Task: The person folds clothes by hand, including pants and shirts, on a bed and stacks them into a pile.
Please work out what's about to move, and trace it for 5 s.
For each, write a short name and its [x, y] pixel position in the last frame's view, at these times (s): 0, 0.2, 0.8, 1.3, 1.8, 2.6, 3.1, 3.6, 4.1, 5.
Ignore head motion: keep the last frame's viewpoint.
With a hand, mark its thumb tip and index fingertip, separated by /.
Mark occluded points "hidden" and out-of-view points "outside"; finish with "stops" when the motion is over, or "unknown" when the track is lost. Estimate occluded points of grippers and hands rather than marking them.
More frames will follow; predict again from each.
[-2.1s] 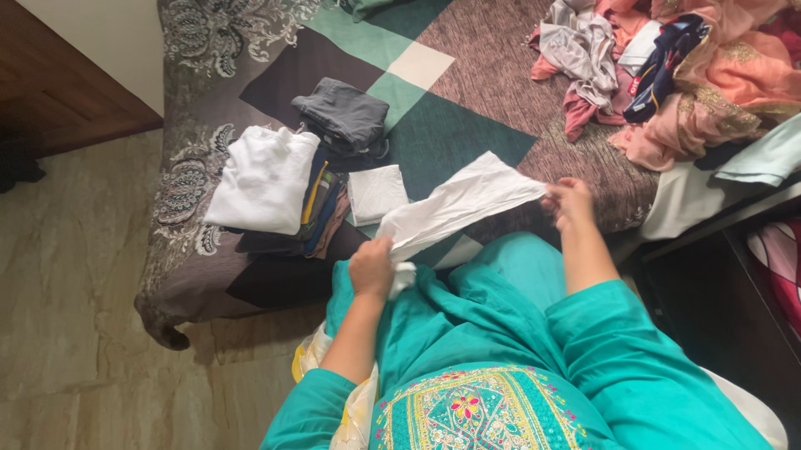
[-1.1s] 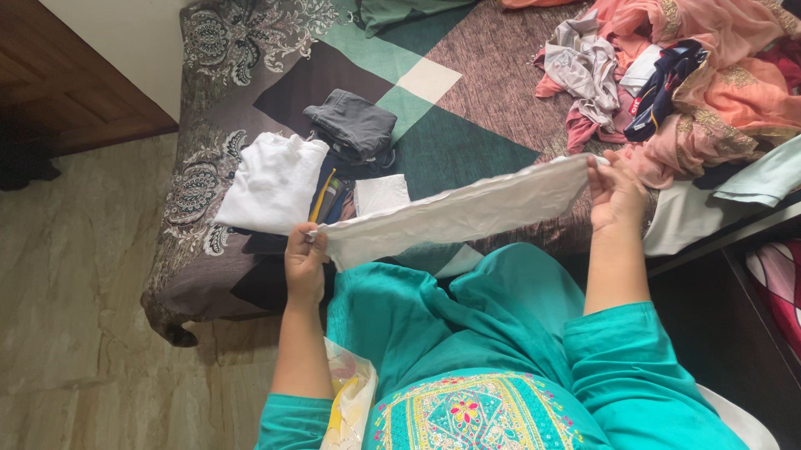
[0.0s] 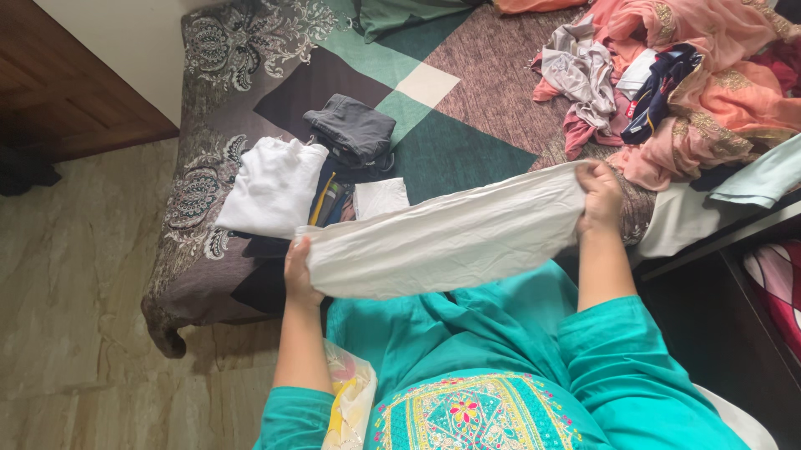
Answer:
white cloth: [447, 240] [441, 249] [441, 277] [451, 260] [454, 229] [455, 209] [438, 211] [433, 209] [444, 151] [447, 207]
left hand: [304, 242]/[315, 235] [321, 235]/[325, 238] [440, 242]/[440, 238] [412, 239]/[405, 220] [380, 238]/[379, 225] [398, 207]/[397, 207] [389, 194]/[391, 192] [388, 180]/[391, 176] [404, 193]/[408, 189] [470, 223]/[460, 204]
right hand: [584, 166]/[585, 164] [555, 179]/[564, 176] [442, 237]/[444, 228] [467, 226]/[461, 214] [528, 187]/[524, 180] [431, 247]/[435, 257] [492, 210]/[493, 213] [470, 179]/[470, 173] [496, 176]/[502, 166] [436, 244]/[432, 213]

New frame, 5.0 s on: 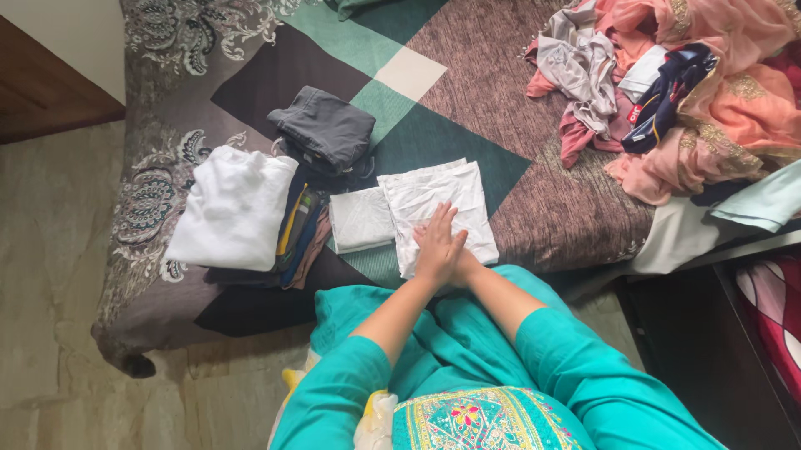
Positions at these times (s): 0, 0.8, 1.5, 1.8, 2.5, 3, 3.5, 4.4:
white cloth: [437, 212] [446, 227] [448, 233] [440, 233] [451, 238] [448, 241] [449, 240] [431, 242]
left hand: [462, 232]/[451, 208] [439, 195]/[418, 175] [429, 203]/[431, 202] [427, 257]/[431, 249] [448, 222]/[435, 196] [456, 243]/[428, 218] [450, 263]/[416, 236] [427, 244]/[426, 231]
right hand: [425, 254]/[420, 218] [446, 186]/[450, 159] [464, 197]/[464, 193] [469, 246]/[469, 243] [428, 249]/[431, 215] [455, 237]/[470, 205] [480, 233]/[497, 224] [442, 230]/[441, 212]

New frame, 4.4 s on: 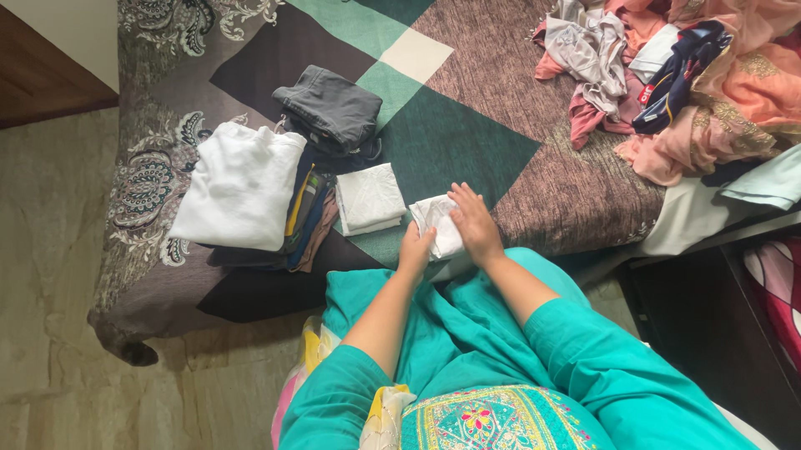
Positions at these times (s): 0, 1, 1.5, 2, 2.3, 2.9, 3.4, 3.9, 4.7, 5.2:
white cloth: [439, 225] [447, 227] [402, 153] [367, 191] stops
pale beige printed garment: [588, 48] [588, 48] [588, 48] [588, 48] [588, 48] [588, 48] [588, 48] [523, 72] [476, 166] [482, 182]
dusty pink garment: [595, 116] [595, 116] [595, 116] [595, 116] [595, 116] [595, 116] [589, 127] [574, 128] stops
left hand: [434, 227]/[432, 215] [442, 225]/[432, 222] [392, 178]/[383, 162] [372, 217]/[380, 206] [394, 225]/[377, 187] [453, 274]/[452, 230] [456, 274]/[455, 229] [457, 272]/[456, 228] [449, 254]/[433, 217] [461, 271]/[456, 244]
right hand: [451, 212]/[449, 195] [479, 203]/[474, 183] [493, 189]/[474, 187] [487, 187]/[468, 186] [484, 188]/[470, 184] [549, 157]/[564, 138] [527, 164]/[530, 160] [513, 138]/[521, 139] [440, 248]/[449, 244] [466, 223]/[452, 236]

